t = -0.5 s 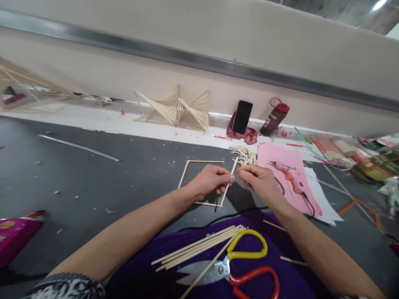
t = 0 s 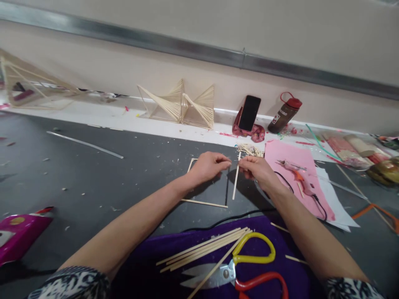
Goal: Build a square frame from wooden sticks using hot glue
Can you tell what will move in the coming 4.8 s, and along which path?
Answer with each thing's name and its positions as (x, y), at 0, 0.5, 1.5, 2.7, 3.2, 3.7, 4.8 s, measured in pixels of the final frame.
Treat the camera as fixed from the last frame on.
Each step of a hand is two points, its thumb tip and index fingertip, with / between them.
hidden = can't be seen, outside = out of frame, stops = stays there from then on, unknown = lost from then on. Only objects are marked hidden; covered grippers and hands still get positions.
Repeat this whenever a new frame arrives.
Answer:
single wooden stick: (237, 175) (236, 180) (233, 182) (231, 180) stops
left hand: (231, 164)/(232, 167) (224, 160)/(225, 162) stops
right hand: (238, 164)/(240, 170) (234, 168)/(236, 173) (230, 169)/(233, 174) (230, 169)/(233, 172) (238, 160)/(235, 160) (233, 160)/(228, 160) (235, 161)/(230, 158)

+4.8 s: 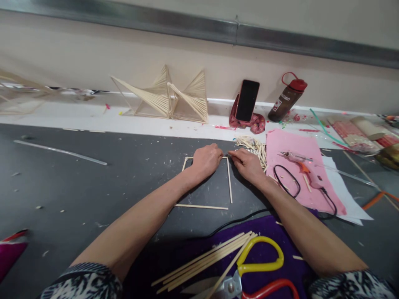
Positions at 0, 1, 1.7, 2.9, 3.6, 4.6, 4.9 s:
left hand: (222, 155)/(220, 159) (222, 155)/(219, 158) (221, 155)/(220, 158) (223, 156)/(225, 155) stops
right hand: (234, 158)/(228, 154) (236, 160)/(230, 154) (232, 163)/(229, 162) (235, 154)/(237, 160) (240, 151)/(242, 162) (234, 167)/(226, 167) (228, 176)/(220, 177)

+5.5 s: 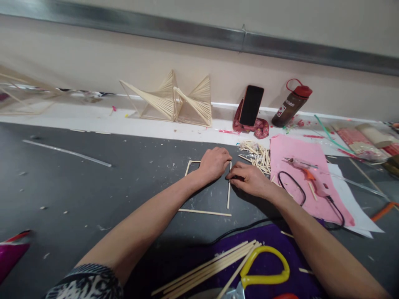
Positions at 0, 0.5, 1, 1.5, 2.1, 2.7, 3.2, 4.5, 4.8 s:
left hand: (229, 161)/(230, 162) (229, 162)/(231, 162) (228, 161)/(231, 162) (229, 161)/(231, 162) (226, 156)/(225, 159) (222, 161)/(220, 162) stops
right hand: (232, 181)/(227, 180) (236, 171)/(235, 174) (238, 167)/(236, 170) (238, 166)/(236, 169) (240, 164)/(237, 168) (240, 163)/(235, 162) (238, 166)/(231, 162) (237, 163)/(230, 163) (237, 163)/(231, 163)

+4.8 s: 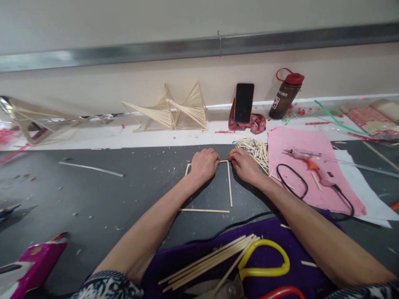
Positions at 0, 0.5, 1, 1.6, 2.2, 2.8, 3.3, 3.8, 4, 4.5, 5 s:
left hand: (219, 160)/(216, 162) (218, 161)/(216, 163) (215, 160)/(216, 161) (215, 160)/(215, 162) (212, 160)/(211, 162) (210, 156)/(211, 158) (203, 150)/(205, 150) (179, 160)/(184, 159) (181, 164)/(185, 162) (183, 165)/(186, 165) (183, 166)/(185, 167)
right hand: (234, 161)/(228, 162) (234, 161)/(229, 163) (235, 159)/(228, 158) (232, 160)/(226, 160) (229, 164)/(228, 165) (237, 158)/(234, 156) (234, 164)/(238, 164) (234, 164)/(234, 165) (232, 166)/(234, 167) (233, 166)/(234, 167) (231, 164)/(223, 159)

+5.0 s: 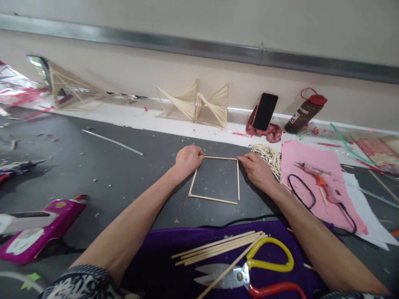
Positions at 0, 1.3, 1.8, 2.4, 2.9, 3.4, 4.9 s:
left hand: (200, 156)/(201, 158) (202, 158)/(201, 157) (201, 156)/(202, 158) (201, 156)/(201, 158) (202, 157)/(202, 156) (202, 159)/(201, 160) (237, 202)/(232, 201)
right hand: (246, 164)/(238, 158) (244, 167)/(240, 158) (247, 164)/(239, 159) (247, 163)/(239, 158) (248, 162)/(239, 157) (246, 163)/(239, 161) (243, 195)/(238, 193)

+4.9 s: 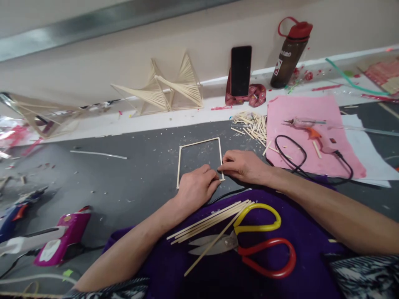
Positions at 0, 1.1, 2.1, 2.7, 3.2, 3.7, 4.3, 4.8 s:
pink hot glue gun: (316, 130) (316, 130) (316, 130) (316, 130) (319, 128) (295, 143) (260, 164) (258, 163)
right hand: (225, 172)/(221, 172) (225, 172)/(220, 174) (232, 159)/(226, 160) (293, 82)/(286, 98) (321, 137)/(329, 141) unknown

